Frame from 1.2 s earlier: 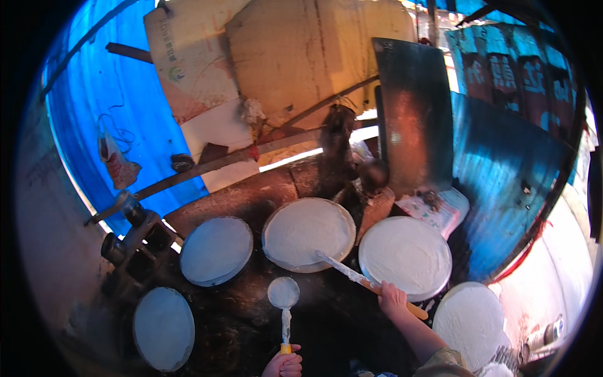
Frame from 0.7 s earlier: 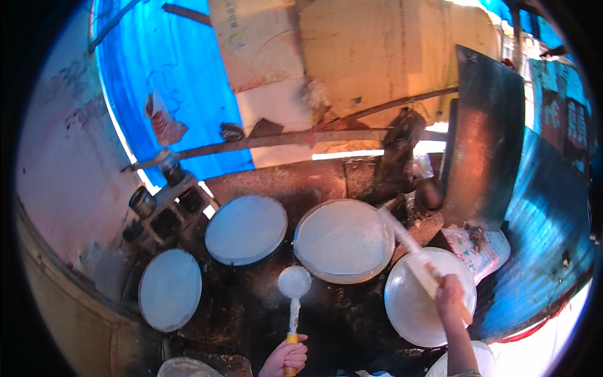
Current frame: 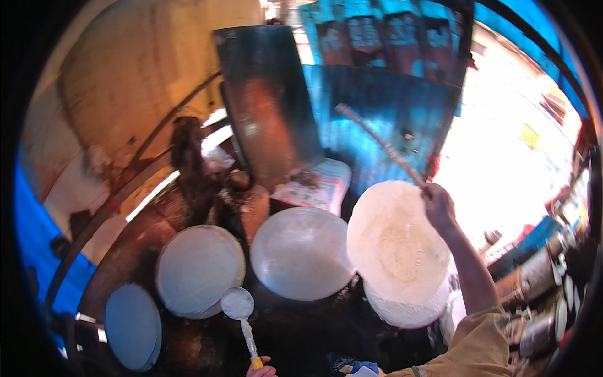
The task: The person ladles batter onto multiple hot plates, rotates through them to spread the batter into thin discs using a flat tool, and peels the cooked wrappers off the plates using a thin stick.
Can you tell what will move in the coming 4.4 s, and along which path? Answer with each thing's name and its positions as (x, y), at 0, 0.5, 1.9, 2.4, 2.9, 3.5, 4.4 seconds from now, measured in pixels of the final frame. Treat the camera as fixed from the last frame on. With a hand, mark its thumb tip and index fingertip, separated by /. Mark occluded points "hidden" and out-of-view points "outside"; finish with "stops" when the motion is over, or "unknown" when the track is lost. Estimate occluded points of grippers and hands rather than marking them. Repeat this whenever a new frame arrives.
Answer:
metal ladle with yellow handle: (244, 322) (329, 296) outside outside outside hidden (252, 368)
long flat spatula with wooden handle: (388, 149) (515, 298) (288, 346) outside outside hidden (290, 341)
thin round cooked wrapper: (399, 242) (473, 283) hidden hidden hidden hidden hidden
left hand: (265, 369)/(267, 359) (329, 347)/(334, 337) outside outside outside unknown
right hand: (426, 195)/(426, 195) (507, 300)/(505, 304) (333, 364)/(326, 360) outside outside outside (335, 362)/(327, 356)

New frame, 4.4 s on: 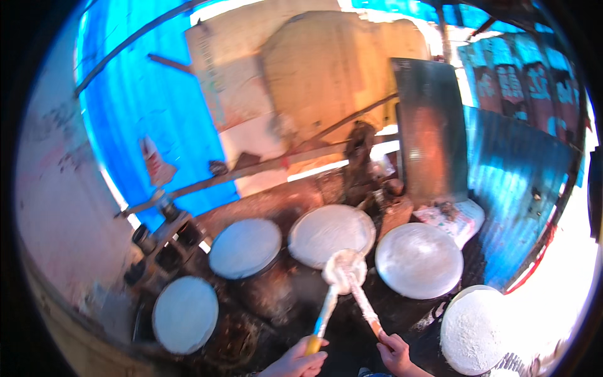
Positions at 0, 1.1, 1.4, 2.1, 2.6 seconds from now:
metal ladle with yellow handle: (334, 292) (420, 234) (398, 230) (363, 237) (359, 234)
long flat spatula with wooden handle: (365, 306) (441, 271) (438, 269) (431, 263) (417, 255)
left hand: (325, 355)/(326, 345) (407, 253)/(409, 246) (386, 254)/(389, 246) (351, 276)/(353, 274) (353, 279)/(355, 270)
right hand: (382, 344)/(381, 335) (428, 290)/(427, 286) (429, 283)/(427, 282) (441, 268)/(440, 268) (431, 273)/(430, 273)

